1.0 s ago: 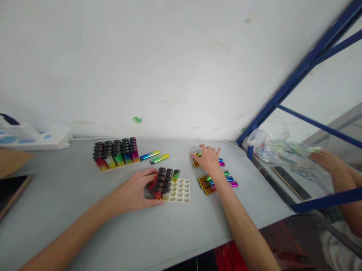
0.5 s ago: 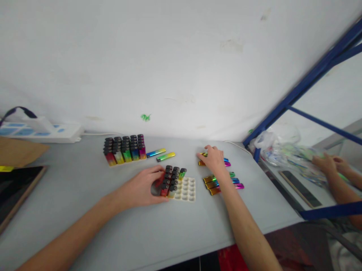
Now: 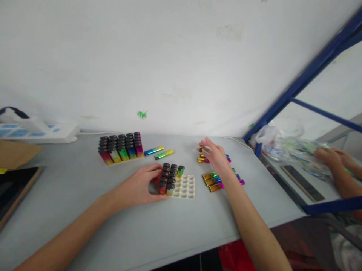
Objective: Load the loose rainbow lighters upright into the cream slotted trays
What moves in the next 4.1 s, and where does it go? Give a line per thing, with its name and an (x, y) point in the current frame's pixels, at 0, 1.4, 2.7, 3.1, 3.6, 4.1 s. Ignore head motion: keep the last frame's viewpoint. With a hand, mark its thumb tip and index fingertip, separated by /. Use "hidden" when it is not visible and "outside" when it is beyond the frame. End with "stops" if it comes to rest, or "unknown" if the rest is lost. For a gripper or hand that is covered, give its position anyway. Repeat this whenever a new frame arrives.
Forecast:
green-gold lighter: (205, 149) (202, 153) (177, 166) (176, 173) (175, 177) hidden
green-gold lighter: (164, 154) (164, 154) (164, 154) (164, 154) (161, 157) (185, 164)
blue-gold lighter: (154, 151) (154, 151) (154, 151) (154, 151) (154, 151) (178, 156)
left hand: (166, 197)/(163, 183) (165, 192)/(164, 177) (165, 191)/(163, 177) (163, 195)/(155, 182) (162, 197)/(151, 184) unknown
right hand: (203, 141)/(201, 144) (193, 149)/(199, 161) (173, 172)/(183, 176) (181, 163)/(184, 166) (155, 155)/(150, 149) (177, 159)/(174, 154)

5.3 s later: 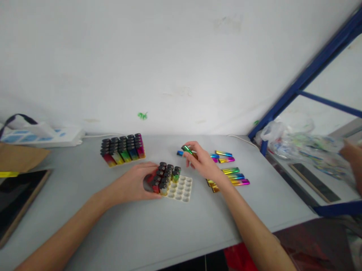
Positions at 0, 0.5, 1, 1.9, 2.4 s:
cream slotted lighter tray: (174, 187) (171, 179) (171, 175) (171, 173) (168, 172)
green-gold lighter: (176, 175) (173, 167) (173, 163) (172, 161) hidden
green-gold lighter: (189, 151) (194, 155) (196, 156) (178, 165) (173, 163)
left hand: (163, 196)/(157, 181) (162, 188)/(157, 176) (162, 183)/(156, 175) (164, 182)/(153, 176) (164, 180)/(154, 175)
right hand: (185, 154)/(184, 149) (182, 152)/(195, 164) (187, 153)/(195, 164) (173, 169)/(181, 172) (169, 169)/(176, 169)

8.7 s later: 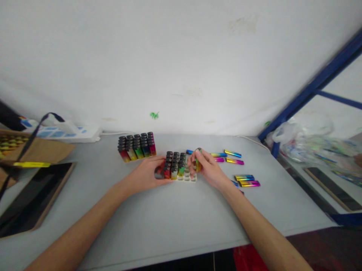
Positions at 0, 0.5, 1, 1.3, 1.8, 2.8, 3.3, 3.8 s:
green-gold lighter: (198, 160) (200, 164) (194, 168) (183, 175) (182, 172) (176, 173) (175, 176) (174, 179)
blue-gold lighter: (232, 154) (232, 154) (232, 154) (232, 154) (232, 154) (233, 153) (231, 140) (197, 146)
right hand: (195, 151)/(192, 161) (190, 162)/(198, 173) (189, 162)/(195, 170) (181, 175)/(190, 180) (177, 178)/(184, 178) (235, 154)/(236, 152) (230, 136)/(229, 136) (194, 142)/(190, 149)

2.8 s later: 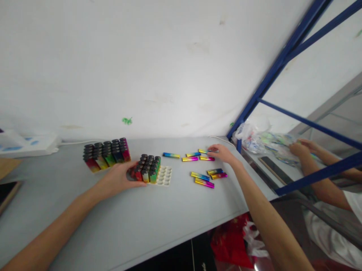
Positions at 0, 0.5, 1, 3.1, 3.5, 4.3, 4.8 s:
green-gold lighter: (153, 177) (152, 179) (151, 182) stops
blue-gold lighter: (206, 151) (201, 140) (170, 148) (162, 167) stops
blue-gold lighter: (193, 154) (193, 154) (193, 154) hidden (193, 153) (178, 154) (183, 155)
right hand: (208, 152)/(209, 151) (201, 137)/(201, 137) (168, 145)/(166, 152) (178, 156)/(176, 155) (192, 155)/(193, 153) (177, 146)/(176, 152) (175, 150)/(181, 162)

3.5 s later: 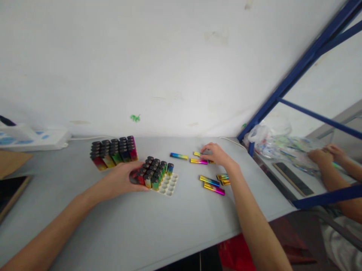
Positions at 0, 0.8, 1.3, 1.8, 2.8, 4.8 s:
blue-gold lighter: (179, 156) (179, 156) (179, 156) (179, 156) (179, 156) (193, 154)
blue-gold lighter: (201, 155) (188, 157) (193, 158) (186, 158) (171, 169) (169, 171)
right hand: (201, 157)/(201, 155) (187, 147)/(185, 153) (184, 152)/(190, 164) (180, 156)/(181, 161) (168, 171)/(176, 176) (186, 149)/(188, 161)

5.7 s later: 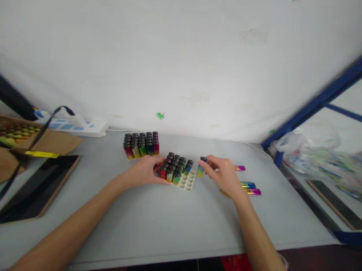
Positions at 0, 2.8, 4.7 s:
blue-gold lighter: (248, 184) (212, 161) (186, 173)
right hand: (199, 162)/(204, 171) (203, 155)/(206, 167) (229, 184)/(231, 183)

